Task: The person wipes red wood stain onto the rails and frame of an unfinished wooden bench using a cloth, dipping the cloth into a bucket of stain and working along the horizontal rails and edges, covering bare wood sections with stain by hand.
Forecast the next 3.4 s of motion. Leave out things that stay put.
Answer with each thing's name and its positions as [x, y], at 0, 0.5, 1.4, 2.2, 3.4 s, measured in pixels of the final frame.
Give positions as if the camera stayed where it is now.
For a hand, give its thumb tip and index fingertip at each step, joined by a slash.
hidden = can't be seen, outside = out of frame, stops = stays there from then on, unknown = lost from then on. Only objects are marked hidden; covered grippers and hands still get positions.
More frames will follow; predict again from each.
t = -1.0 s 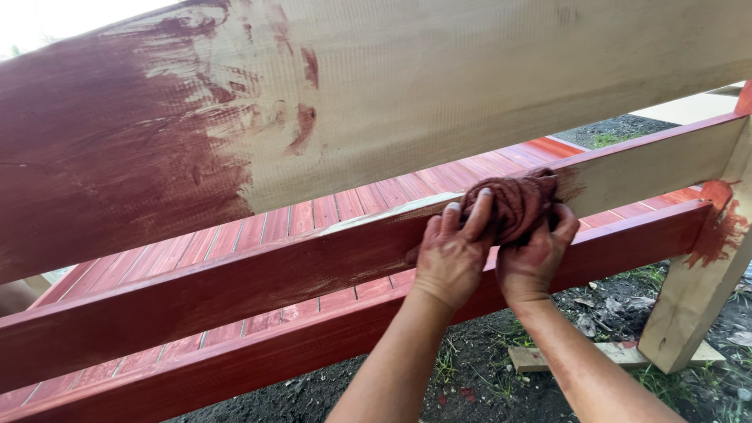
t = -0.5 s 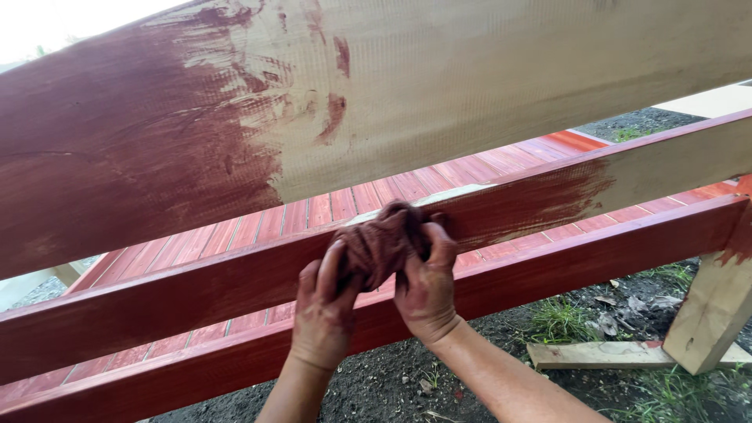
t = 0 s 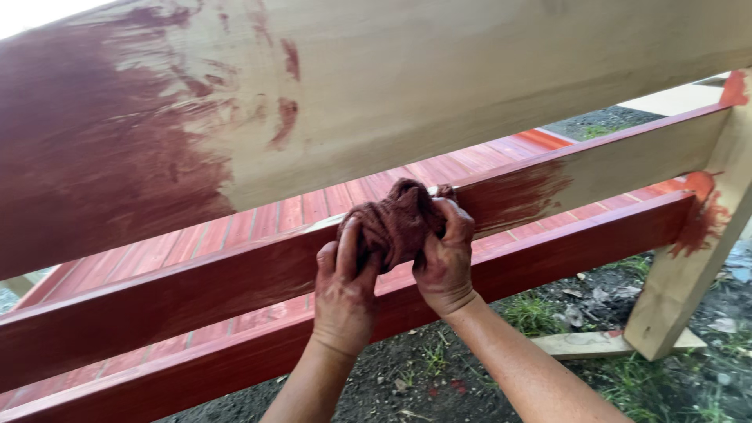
red-stained cloth: [394, 226] [536, 186] [673, 152] [670, 170] [632, 178]
left hand: [368, 277]/[379, 248] [509, 235]/[522, 199] [649, 198]/[654, 180] [636, 222]/[655, 187] [656, 191]/[605, 159]
right hand: [419, 237]/[414, 215] [545, 197]/[550, 177] [666, 159]/[684, 135] [665, 170]/[692, 143] [654, 200]/[674, 151]

